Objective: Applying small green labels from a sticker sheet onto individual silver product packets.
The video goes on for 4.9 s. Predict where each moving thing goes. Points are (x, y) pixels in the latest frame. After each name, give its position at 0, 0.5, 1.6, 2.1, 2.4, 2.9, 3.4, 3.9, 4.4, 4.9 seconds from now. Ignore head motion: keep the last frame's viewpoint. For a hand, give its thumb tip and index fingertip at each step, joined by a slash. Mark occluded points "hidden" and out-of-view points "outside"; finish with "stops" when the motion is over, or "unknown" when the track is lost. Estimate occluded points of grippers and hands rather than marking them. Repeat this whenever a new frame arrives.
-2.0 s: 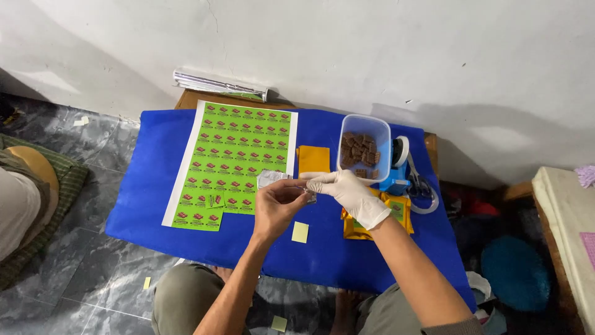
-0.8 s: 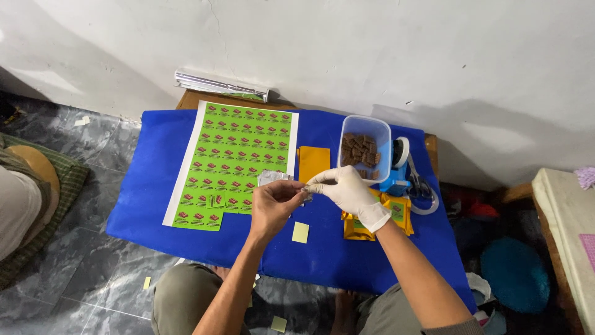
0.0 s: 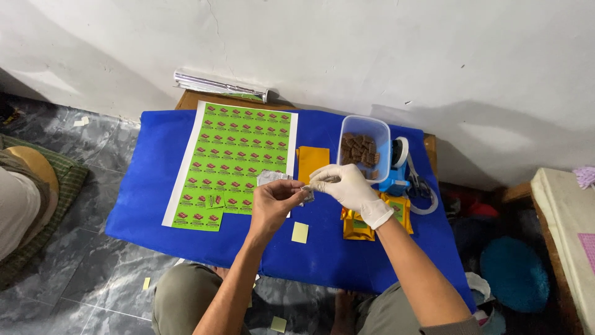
left hand: (305, 193)/(302, 186) (304, 194)/(302, 187) (301, 189)/(299, 180) (310, 197)/(305, 192) (313, 200)/(307, 189) (314, 200)/(304, 178) (315, 202)/(305, 178) (311, 197)/(302, 175) (309, 195)/(306, 181) (305, 192)/(302, 185)
right hand: (312, 186)/(312, 182) (312, 187)/(310, 185) (311, 196)/(311, 194) (320, 186)/(319, 185) (319, 191)/(320, 189) (311, 188)/(310, 191) (312, 189)/(311, 195) (318, 178)/(314, 175) (313, 184)/(306, 184) (313, 185)/(311, 181)

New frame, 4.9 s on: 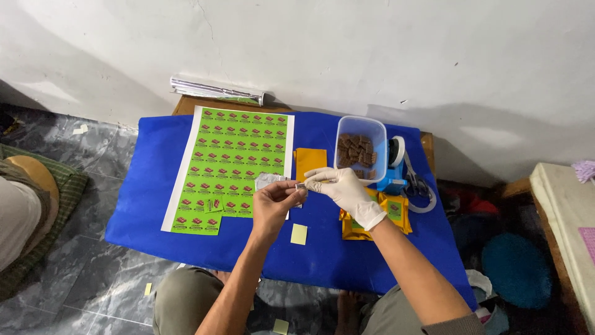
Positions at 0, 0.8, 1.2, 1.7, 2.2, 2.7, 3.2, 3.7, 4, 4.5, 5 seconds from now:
left hand: (302, 192)/(299, 186) (297, 189)/(297, 189) (293, 185)/(297, 192) (297, 187)/(300, 187) (294, 186)/(295, 185) (289, 185)/(290, 180) (293, 186)/(291, 179) (301, 190)/(299, 182) (298, 189)/(298, 185) (296, 190)/(297, 190) (289, 185)/(284, 177)
right hand: (310, 186)/(307, 182) (308, 188)/(306, 183) (309, 186)/(307, 183) (312, 180)/(309, 179) (308, 182)/(307, 180) (303, 183)/(301, 181) (301, 186)/(301, 181) (306, 182)/(305, 181) (306, 182)/(305, 182) (306, 200)/(307, 179) (306, 201)/(309, 186)

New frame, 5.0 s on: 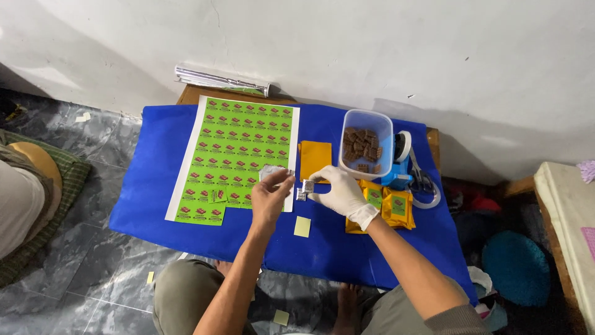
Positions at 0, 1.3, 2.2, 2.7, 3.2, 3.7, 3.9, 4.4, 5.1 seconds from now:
left hand: (292, 179)/(288, 171) (280, 173)/(276, 162) (280, 173)/(276, 163) (279, 174)/(277, 166) (283, 170)/(284, 171) (279, 170)/(280, 169) (269, 171)/(259, 163) (271, 173)/(262, 171) (266, 167)/(259, 166)
right hand: (310, 196)/(312, 181) (314, 204)/(317, 188) (312, 200)/(312, 189) (311, 189)/(314, 186) (366, 149)/(362, 145) (373, 149)/(369, 147) stops

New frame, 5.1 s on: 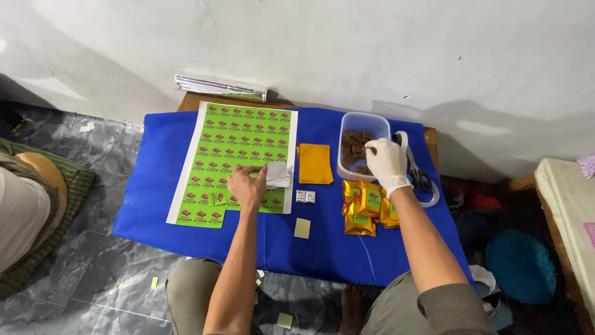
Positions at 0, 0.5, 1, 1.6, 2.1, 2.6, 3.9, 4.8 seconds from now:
silver foil wrapper square: (276, 171) (283, 163) (298, 167) (290, 164) (296, 172) (300, 171) (307, 176) (304, 183)
brown chocolate piece: (371, 151) (369, 146) (335, 157) (291, 172) (297, 182) (299, 179) hidden hidden
left hand: (265, 169)/(258, 168) (268, 162)/(269, 166) (288, 164)/(288, 165) (287, 173)/(281, 159) (288, 179)/(289, 165) (296, 184)/(293, 170) (297, 187)/(298, 183) (296, 187)/(298, 178)
right hand: (368, 148)/(365, 146) (360, 141)/(360, 137) (310, 169)/(307, 161) (302, 183)/(309, 158) (306, 185)/(310, 163) (306, 183)/(305, 167) (309, 188)/(306, 178) (310, 190)/(306, 183)

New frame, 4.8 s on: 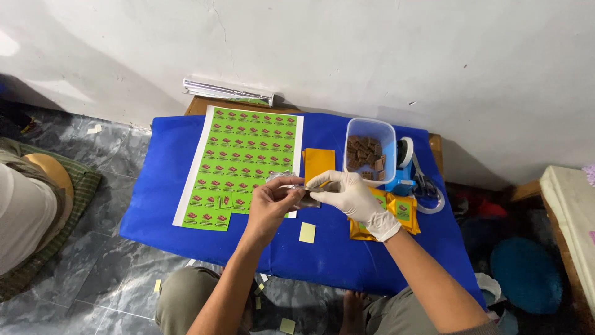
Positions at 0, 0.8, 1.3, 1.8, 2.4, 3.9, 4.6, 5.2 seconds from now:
right hand: (315, 194)/(310, 188) (311, 195)/(307, 189) (310, 190)/(309, 182) (311, 190)/(309, 182) (310, 202)/(310, 194) (312, 205)/(311, 200) (314, 193)/(313, 190) (313, 191)/(319, 185)

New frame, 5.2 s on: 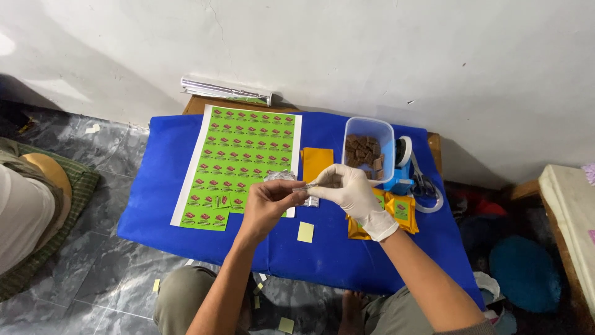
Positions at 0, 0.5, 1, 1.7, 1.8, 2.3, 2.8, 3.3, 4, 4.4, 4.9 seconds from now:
left hand: (302, 195)/(303, 185) (299, 190)/(301, 179) (298, 188)/(301, 181) (294, 185)/(296, 179) (293, 185)/(295, 179) (297, 187)/(298, 181) (295, 186)/(297, 179) (293, 184)/(296, 178) (295, 186)/(297, 179) (293, 186)/(296, 178) (300, 187)/(289, 172)
right hand: (312, 191)/(318, 184) (316, 186)/(312, 175) (316, 183)/(312, 176) (312, 186)/(310, 177) (312, 185)/(310, 178) (311, 183)/(309, 179) (316, 177)/(309, 179) (315, 178)/(307, 180) (317, 177)/(308, 188) (313, 177)/(306, 189) (310, 186)/(306, 184)

